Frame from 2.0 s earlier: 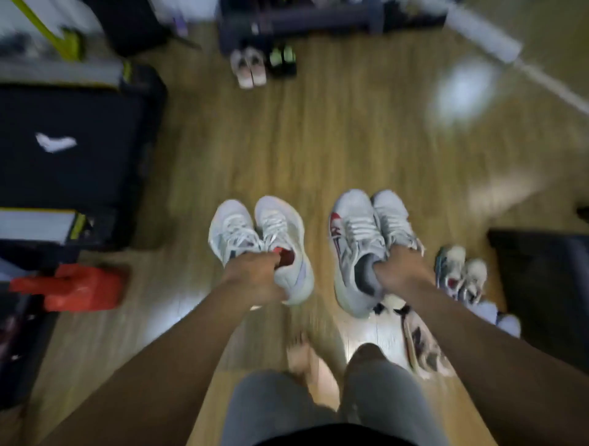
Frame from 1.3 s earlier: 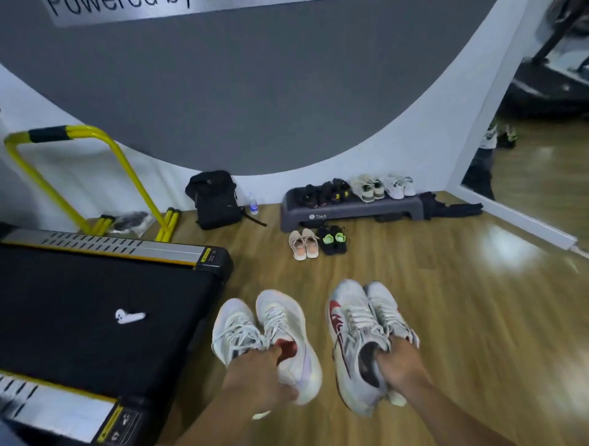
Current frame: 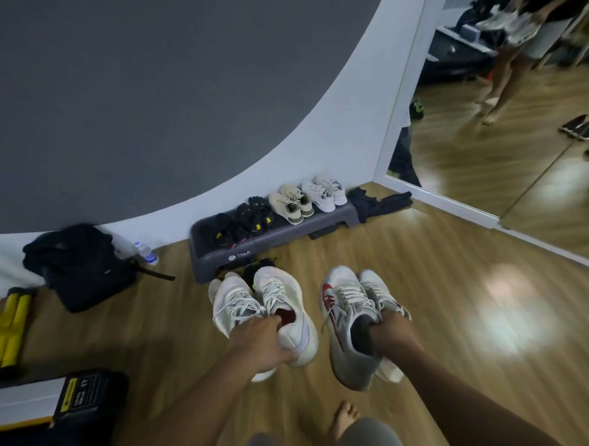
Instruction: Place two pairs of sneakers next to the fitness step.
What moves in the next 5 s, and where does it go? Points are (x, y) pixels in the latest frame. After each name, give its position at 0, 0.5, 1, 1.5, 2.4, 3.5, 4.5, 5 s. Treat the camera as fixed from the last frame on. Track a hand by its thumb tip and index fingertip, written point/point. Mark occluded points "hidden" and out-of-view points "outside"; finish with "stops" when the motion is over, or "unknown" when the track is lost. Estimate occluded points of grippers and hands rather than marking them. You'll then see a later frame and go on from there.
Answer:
white sneakers with red insoles: (265, 315) (300, 233) (307, 228) (305, 248) (296, 265) (308, 167) hidden hidden
grey sneakers with red logo: (363, 322) (376, 240) (360, 224) (341, 235) (330, 250) (334, 241) (334, 241) hidden
left hand: (301, 352)/(283, 325) (326, 261)/(309, 251) (323, 233)/(314, 231) (318, 250)/(311, 249) (314, 278)/(309, 271) (318, 138)/(314, 140) (418, 295)/(440, 290) outside
right hand: (373, 318)/(373, 318) (388, 238)/(386, 234) (365, 223)/(368, 224) (343, 234)/(349, 235) (335, 260)/(338, 257) (354, 155)/(366, 150) (430, 335)/(489, 355) outside

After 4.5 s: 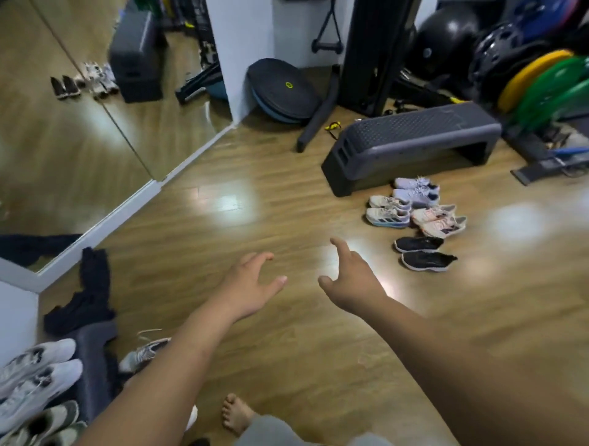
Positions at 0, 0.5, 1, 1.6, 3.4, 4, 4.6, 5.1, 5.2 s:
black sneakers with white soles: (424, 254) (424, 254) (424, 254) (424, 254) (424, 254) (424, 254) (415, 249) (445, 234) (456, 237)
white, orange and navy sneakers: (439, 221) (439, 221) (439, 221) (439, 221) (439, 221) (439, 221) (435, 220) (470, 194) (476, 185)
left hand: (286, 276)/(275, 255) (463, 279)/(448, 258) (537, 232)/(529, 221) (536, 189)/(523, 182) unknown
right hand: (321, 273)/(333, 233) (501, 285)/(519, 258) outside (587, 192)/outside (503, 140)/(491, 140) (465, 211)/(451, 207) (447, 223)/(442, 220) (474, 193)/(466, 193) (481, 184)/(471, 184)

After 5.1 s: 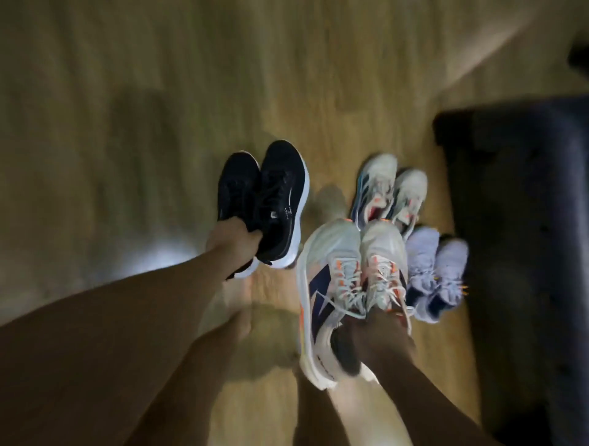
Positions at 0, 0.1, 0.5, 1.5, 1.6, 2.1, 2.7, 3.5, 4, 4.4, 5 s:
black sneakers with white soles: (263, 207) (216, 185) hidden hidden outside outside outside outside outside stops
white, orange and navy sneakers: (354, 294) (356, 281) hidden hidden hidden outside outside outside outside stops
left hand: (245, 228)/(237, 239) (209, 214)/(206, 223) unknown
right hand: (356, 307)/(367, 300) (357, 302)/(376, 288) unknown

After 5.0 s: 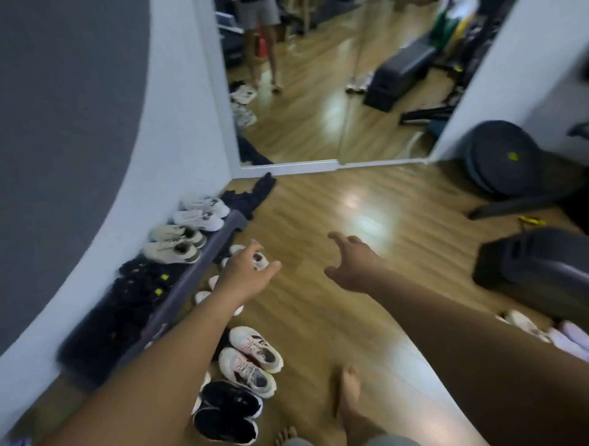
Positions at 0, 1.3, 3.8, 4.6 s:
striped sneakers with blue heels: (522, 324) (522, 324) hidden outside
lavender sneakers with orange lace tips: (571, 340) (571, 340) (577, 355) outside
left hand: (281, 260)/(266, 249) outside unknown
right hand: (329, 268)/(333, 234) outside outside outside

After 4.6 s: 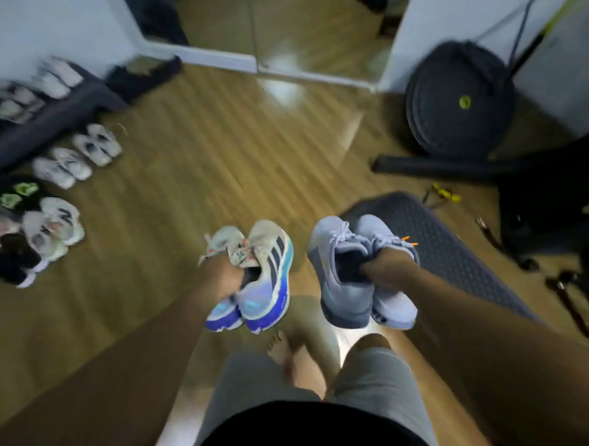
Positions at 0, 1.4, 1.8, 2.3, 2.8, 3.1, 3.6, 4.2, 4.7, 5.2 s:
striped sneakers with blue heels: (250, 278) (44, 186) (29, 170) (50, 174) (97, 201) (112, 212) (113, 211) (108, 204) (115, 205) (115, 205)
lavender sneakers with orange lace tips: (363, 271) (140, 125) (104, 115) (112, 130) (140, 168) (154, 180) (156, 180) (146, 175) (146, 180) (146, 180)
left hand: (240, 260)/(236, 254) outside outside (12, 145)/(11, 152) (76, 180)/(75, 186) (101, 195)/(98, 200) (103, 194)/(98, 198) (84, 191)/(82, 191) (53, 177)/(50, 185) (49, 129)/(44, 140)
right hand: (359, 262)/(365, 257) (102, 99)/(110, 99) (63, 91)/(66, 90) (73, 107)/(85, 110) (112, 155)/(123, 155) (138, 174)/(144, 175) (136, 177)/(142, 177) (124, 169)/(128, 170) (90, 162)/(95, 161) (71, 119)/(72, 118)

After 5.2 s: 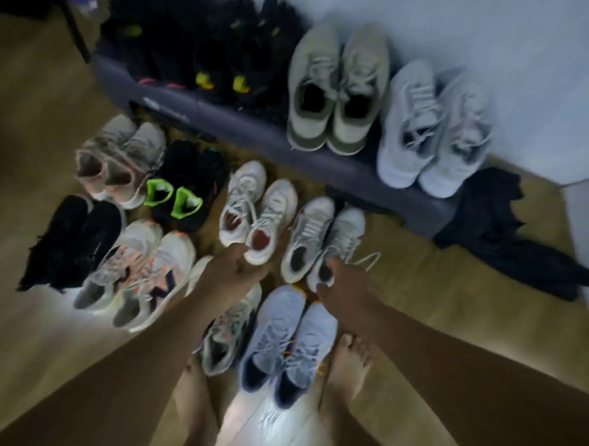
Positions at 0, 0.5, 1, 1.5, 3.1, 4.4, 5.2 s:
plain white sneakers: (434, 131) (434, 131) (418, 138) (417, 148) (433, 142) stops
black toe shoes with yellow tabs: (241, 53) (241, 53) (241, 53) (241, 53) (241, 53) (246, 43) (245, 38)
left hand: (270, 261)/(251, 241) (376, 183)/(349, 161) (406, 151)/(385, 157) (408, 132)/(400, 130) (298, 94)/(295, 91) (245, 58)/(216, 52) (179, 27)/(173, 32)
right hand: (322, 275)/(330, 254) (474, 150)/(492, 130) (468, 150)/(491, 142) (469, 167)/(470, 160) (343, 121)/(347, 123) (281, 98)/(327, 61) (284, 103)/(329, 67)

